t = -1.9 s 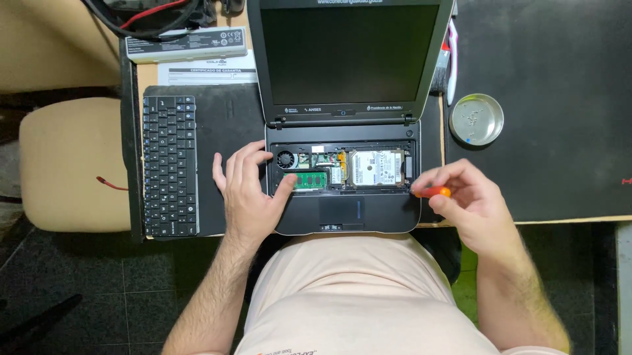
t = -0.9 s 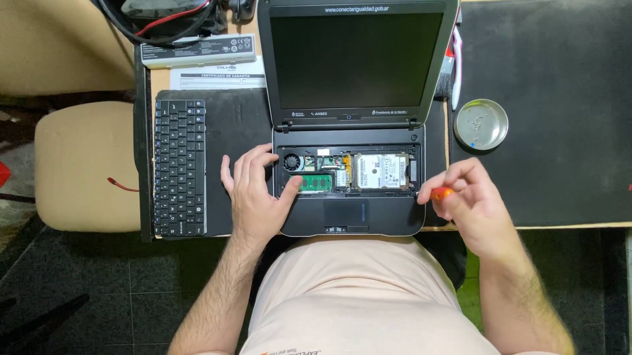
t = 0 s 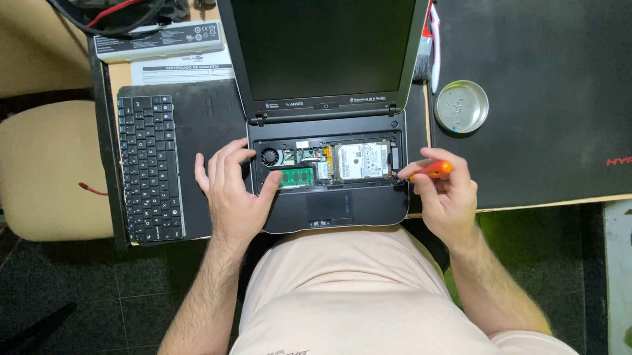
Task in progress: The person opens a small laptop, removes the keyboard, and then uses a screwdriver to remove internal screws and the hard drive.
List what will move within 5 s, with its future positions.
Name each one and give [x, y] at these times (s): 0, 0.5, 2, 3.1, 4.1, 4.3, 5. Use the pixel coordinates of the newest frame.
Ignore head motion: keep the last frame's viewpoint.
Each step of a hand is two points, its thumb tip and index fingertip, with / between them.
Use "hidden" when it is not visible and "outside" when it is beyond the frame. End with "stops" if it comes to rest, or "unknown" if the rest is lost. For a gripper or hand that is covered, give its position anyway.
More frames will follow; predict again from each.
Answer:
orange-red screwdriver: [433, 171] [523, 110] [272, 180] [266, 187] [264, 191] [260, 198] [268, 189]
left hand: [281, 170]/[253, 155] [280, 171]/[255, 154] [296, 211]/[257, 155] [291, 209]/[259, 155] stops
right hand: [416, 173]/[424, 150] [501, 103]/[499, 103] [271, 189]/[261, 175] [254, 208]/[257, 187] [260, 188]/[253, 181] [256, 205]/[253, 201] [256, 216]/[255, 190]

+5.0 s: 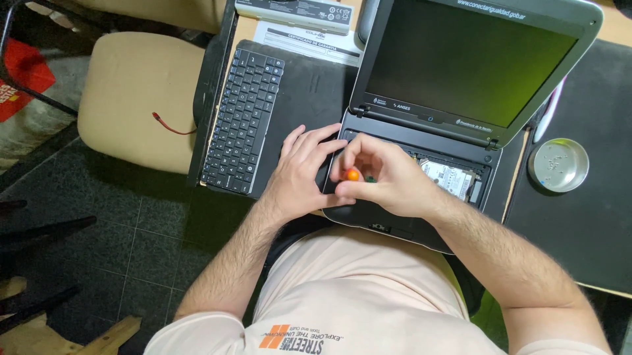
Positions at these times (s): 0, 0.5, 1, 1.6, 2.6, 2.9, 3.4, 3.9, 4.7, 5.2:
orange-red screwdriver: [352, 175] [347, 162] [347, 166] [354, 156] outside outside [417, 136] [371, 114] [364, 125] [365, 120]
left hand: [355, 200]/[348, 144] [356, 200]/[351, 144] [357, 201]/[347, 143] [356, 201]/[347, 143] [356, 204]/[349, 142] [356, 204]/[345, 141] [359, 191]/[349, 141] [361, 186]/[353, 138] stops
right hand: [333, 195]/[338, 171] [346, 162]/[328, 164] [343, 170]/[330, 154] [347, 165]/[341, 136] [626, 174]/[614, 172] outside [400, 146]/[406, 121] [362, 124]/[375, 97] [354, 134]/[366, 118] [358, 123]/[359, 114]

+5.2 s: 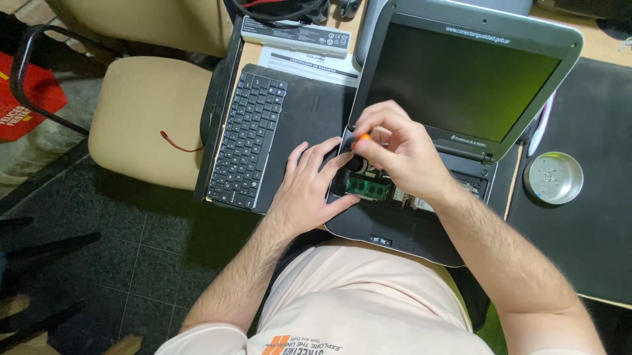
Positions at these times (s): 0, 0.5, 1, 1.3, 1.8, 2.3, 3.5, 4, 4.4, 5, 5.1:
orange-red screwdriver: [362, 138] [365, 135] [371, 135] [362, 135] [368, 139] [366, 138] [409, 136] outside outside [540, 214] [545, 217]
left hand: [361, 199]/[352, 155] [359, 198]/[353, 155] [360, 198]/[353, 155] [360, 197]/[353, 156] [360, 199]/[353, 155] [360, 198]/[354, 155] [360, 199]/[353, 155] [357, 186]/[342, 144] [357, 185]/[341, 146] [353, 169]/[348, 135] [341, 169]/[349, 135]
right hand: [356, 141]/[357, 132] [375, 125]/[354, 127] [357, 141]/[358, 126] [370, 131]/[357, 109] [360, 140]/[367, 126] [359, 139]/[359, 128] [393, 133]/[401, 122] [605, 179]/[607, 182] outside [528, 218]/[505, 216] [533, 220]/[517, 189]

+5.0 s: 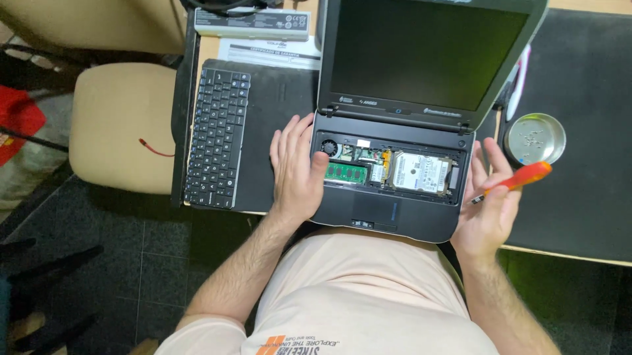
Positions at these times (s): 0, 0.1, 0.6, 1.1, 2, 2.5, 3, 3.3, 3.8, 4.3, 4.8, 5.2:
orange-red screwdriver: [515, 180] [522, 184] [530, 207] [532, 201] [524, 178] [448, 176] [411, 171] [403, 179] [406, 187] [403, 186] stops
left hand: [321, 156]/[316, 121] [306, 158]/[316, 121] [299, 187]/[312, 128] [306, 198]/[314, 127] [336, 175]/[321, 123] [360, 180]/[357, 166] [379, 193]/[378, 184] stops
right hand: [503, 186]/[483, 186] [508, 188]/[493, 157] [511, 209]/[494, 201] [516, 206]/[496, 201] [515, 185]/[490, 182] [416, 184]/[436, 155] [396, 178]/[420, 151] [390, 181]/[406, 164] [394, 201]/[409, 175] [402, 192]/[400, 186] [412, 183]/[391, 178] [417, 177]/[389, 177]

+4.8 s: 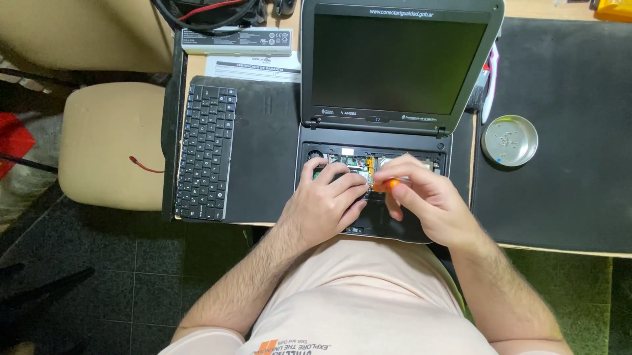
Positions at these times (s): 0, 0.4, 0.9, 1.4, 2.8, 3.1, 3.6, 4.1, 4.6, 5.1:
orange-red screwdriver: [386, 184] [387, 185] [393, 180] [420, 179] [388, 196] [370, 197] [365, 196] [364, 201] [368, 203] [371, 205]
right hand: [395, 186]/[376, 181] [400, 179]/[374, 181] [381, 188]/[394, 164] [419, 179]/[423, 165] [388, 195]/[383, 182] [379, 194]/[378, 182] [376, 192]/[374, 177] [387, 188]/[378, 183] stops

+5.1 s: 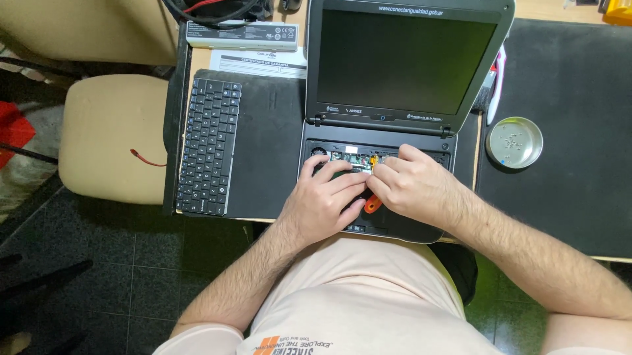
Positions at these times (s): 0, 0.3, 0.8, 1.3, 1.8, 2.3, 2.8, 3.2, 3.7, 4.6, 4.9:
orange-red screwdriver: [374, 203] [384, 195] [420, 195] [427, 197] [495, 199] [479, 196] [468, 196] [466, 197] [468, 199] [463, 199] [460, 197]
left hand: [364, 199]/[365, 187] [365, 198]/[366, 186] [366, 191]/[364, 174] [373, 185]/[371, 169] [336, 172]/[328, 159] [359, 193]/[357, 171] [373, 185]/[368, 174] [368, 183]/[364, 183] [355, 187]/[359, 169] [374, 185]/[370, 171] [383, 189]/[378, 173]
right hand: [392, 187]/[380, 181] [381, 195]/[379, 180] [406, 178]/[408, 174] [412, 175]/[413, 173] [480, 175]/[492, 170] [461, 168]/[462, 166] [451, 168]/[448, 171] [448, 168]/[446, 174] [449, 173]/[457, 168] [445, 172]/[452, 168] [443, 171]/[450, 166]

